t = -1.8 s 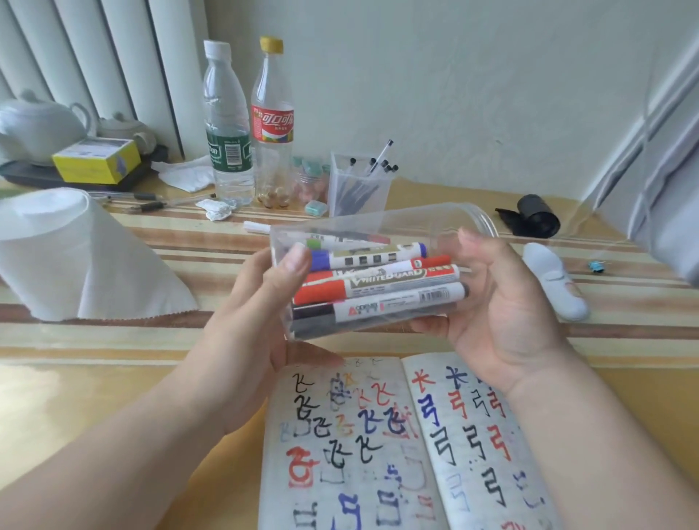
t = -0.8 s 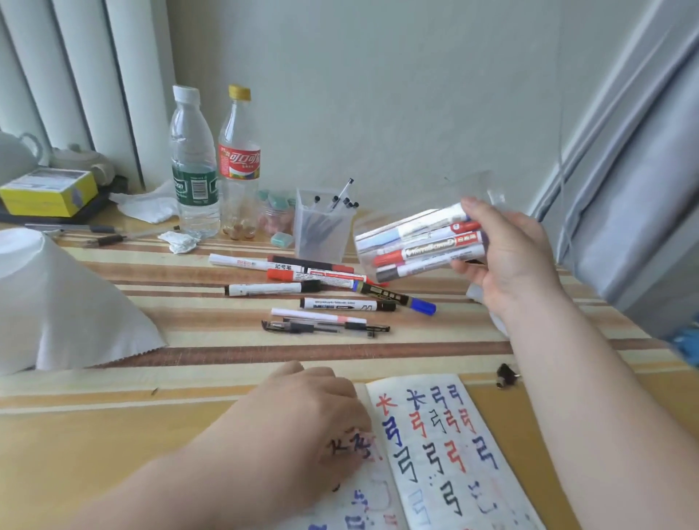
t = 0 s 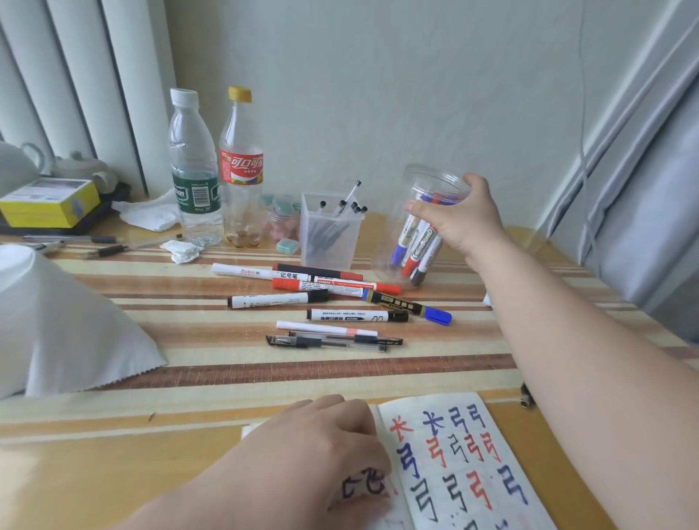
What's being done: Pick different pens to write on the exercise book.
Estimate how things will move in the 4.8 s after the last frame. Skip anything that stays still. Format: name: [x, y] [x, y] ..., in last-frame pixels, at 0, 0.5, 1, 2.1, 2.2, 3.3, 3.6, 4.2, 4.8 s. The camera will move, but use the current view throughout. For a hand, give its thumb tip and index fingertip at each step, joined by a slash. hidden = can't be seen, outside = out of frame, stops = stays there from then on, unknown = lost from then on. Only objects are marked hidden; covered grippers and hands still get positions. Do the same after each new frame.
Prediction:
black and gold marker with blue end: [404, 305] [404, 305] [417, 295] [475, 351] [448, 369] [375, 422] [362, 398] stops
blue marker cap: [437, 316] [437, 316] hidden [290, 354] [317, 360] [304, 340] [302, 338] [307, 341] [308, 342]
left hand: [404, 503]/[409, 457] [399, 495]/[406, 452] [330, 391]/[348, 392] [317, 380]/[282, 409] [335, 376]/[301, 401] [322, 360]/[303, 387] [316, 357]/[315, 384] [322, 360]/[315, 389] [323, 362]/[313, 389]
right hand: [403, 200]/[461, 173] [408, 225]/[472, 206] [428, 315]/[433, 305] [446, 306]/[464, 328] [421, 325]/[438, 351] [356, 430]/[343, 419] [345, 404]/[346, 397] [343, 410]/[348, 408] [346, 403]/[351, 399]

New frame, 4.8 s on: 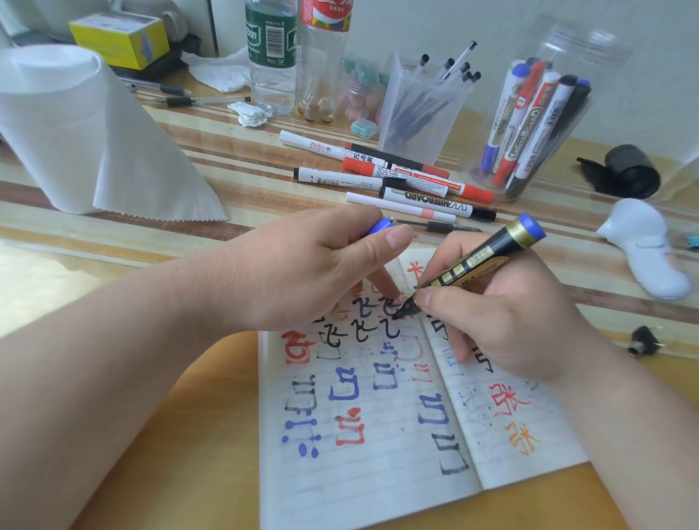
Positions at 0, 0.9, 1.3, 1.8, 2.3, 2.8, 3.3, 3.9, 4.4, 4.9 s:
black and gold marker with blue end: [470, 267] [552, 227] [503, 250] [512, 249] [481, 218] [602, 105] outside hidden hidden hidden
blue marker cap: [380, 225] [395, 260] [402, 274] [399, 261] [400, 252] [492, 172] [601, 5] hidden hidden hidden
left hand: [410, 231]/[383, 273] [419, 278]/[388, 273] [429, 298]/[398, 285] [425, 273]/[407, 284] [425, 265]/[402, 261] [406, 270]/[397, 203] [418, 296]/[427, 236] [380, 237]/[394, 233] [350, 216]/[362, 218] [384, 228]/[373, 181]
right hand: [422, 293]/[428, 291] [489, 247]/[496, 236] [454, 270]/[444, 264] [446, 269]/[432, 260] [486, 214]/[480, 213] [596, 101]/outside outside [466, 153]/[453, 146] [421, 227]/[402, 214] [412, 237]/[406, 226]

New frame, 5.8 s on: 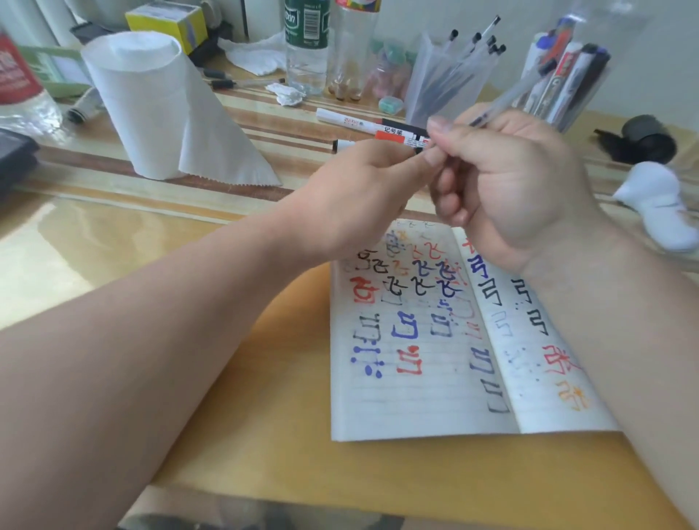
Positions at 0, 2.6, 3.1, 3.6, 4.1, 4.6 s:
clear gel pen with black grip: [486, 114] [440, 349] [438, 348] [469, 297] [590, 75] [575, 118]
black gel pen cap: hidden hidden hidden hidden [405, 193] [426, 184]
right hand: [425, 125]/[440, 158] [374, 371]/[379, 370] [378, 376]/[383, 372] [442, 325]/[446, 313] [503, 117]/[500, 123] [485, 167]/[485, 165]

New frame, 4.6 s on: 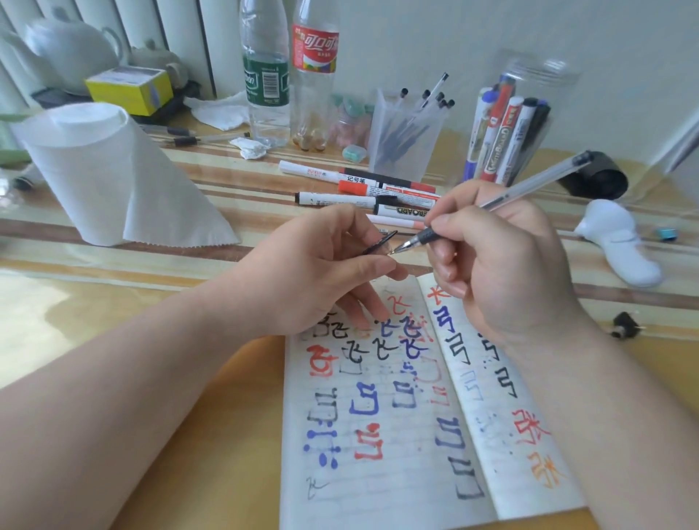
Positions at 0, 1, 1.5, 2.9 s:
clear gel pen with black grip: [494, 203] [448, 215] [439, 202] hidden
black gel pen cap: [380, 242] [373, 249] [374, 255] hidden
left hand: [382, 260]/[366, 254] [383, 259]/[370, 269] [388, 269]/[379, 217] [363, 258]/[366, 265]
right hand: [436, 224]/[433, 225] [388, 215]/[409, 262] [432, 198]/[432, 212] [409, 239]/[403, 241]

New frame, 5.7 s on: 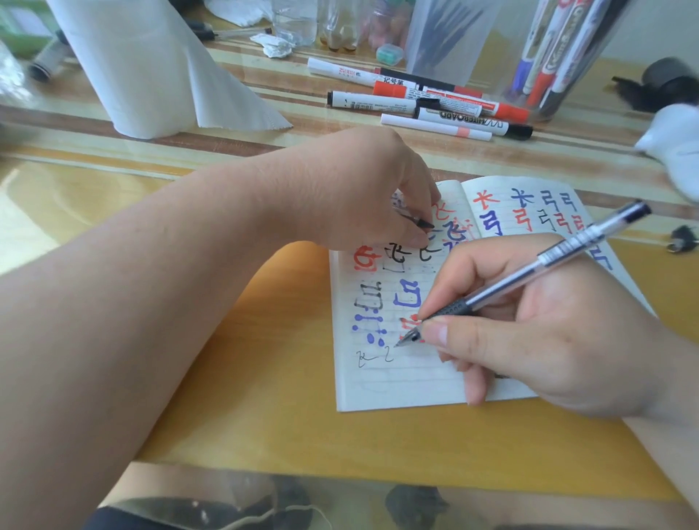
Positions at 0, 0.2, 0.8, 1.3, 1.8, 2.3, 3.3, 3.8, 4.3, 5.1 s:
black gel pen with barcode label: hidden [521, 278] [531, 262] outside [563, 76] [541, 93] [503, 87] outside outside hidden
black gel pen cap: [415, 219] [417, 220] [417, 220] [424, 147] [420, 153] [432, 163] [430, 139] outside hidden hidden
slim white pen with pink band: [437, 128] [437, 128] [437, 128] [437, 128] [437, 128] [437, 128] [437, 128] [437, 128] [437, 128] [497, 79]
small white pen cap: [481, 136] [481, 136] [481, 136] [481, 136] [481, 136] [481, 136] [481, 136] [481, 136] [481, 136] [446, 156]
left hand: [431, 214]/[434, 208] [430, 215]/[433, 209] [432, 219]/[434, 212] [447, 159]/[428, 163] [444, 179]/[403, 164] [443, 189]/[413, 178] [450, 149]/[428, 166] [449, 145]/[432, 113] [435, 154]/[429, 139] [457, 150]/[434, 147]

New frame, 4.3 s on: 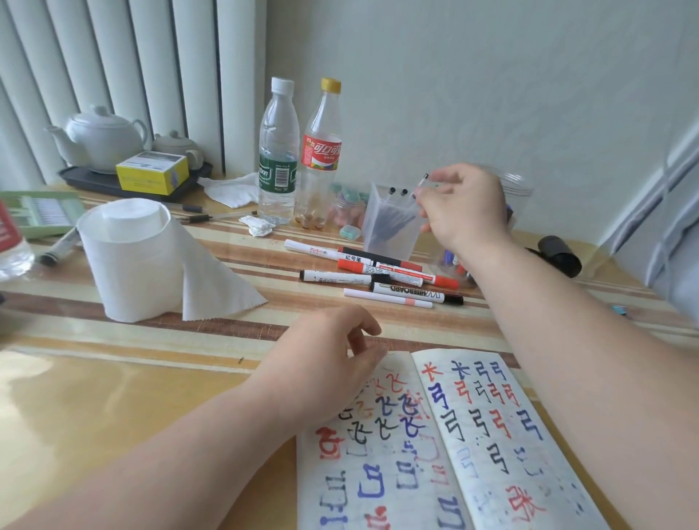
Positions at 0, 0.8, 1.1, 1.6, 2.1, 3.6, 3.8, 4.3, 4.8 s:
slim white pen with pink band: [388, 298] [426, 286] [453, 328] [547, 310] [466, 446] [469, 446] [466, 452] [499, 404] [477, 280]
small white pen cap: [424, 304] [397, 330] [392, 345] hidden hidden hidden hidden [397, 361] [382, 333]
left hand: [386, 342]/[381, 327] [402, 345]/[384, 336] [405, 350]/[387, 363] [402, 338]/[380, 372] [408, 374]/[391, 391] [416, 383]/[401, 405] [416, 385]/[402, 406] [402, 376]/[405, 380] [391, 339]/[386, 358]
right hand: [422, 187]/[425, 177] [411, 287]/[420, 289] [416, 330]/[417, 341] [499, 290]/[511, 316] [420, 492]/[420, 486] [420, 485]/[420, 483] [417, 492]/[419, 492] [446, 441]/[450, 437] [438, 284]/[428, 297]

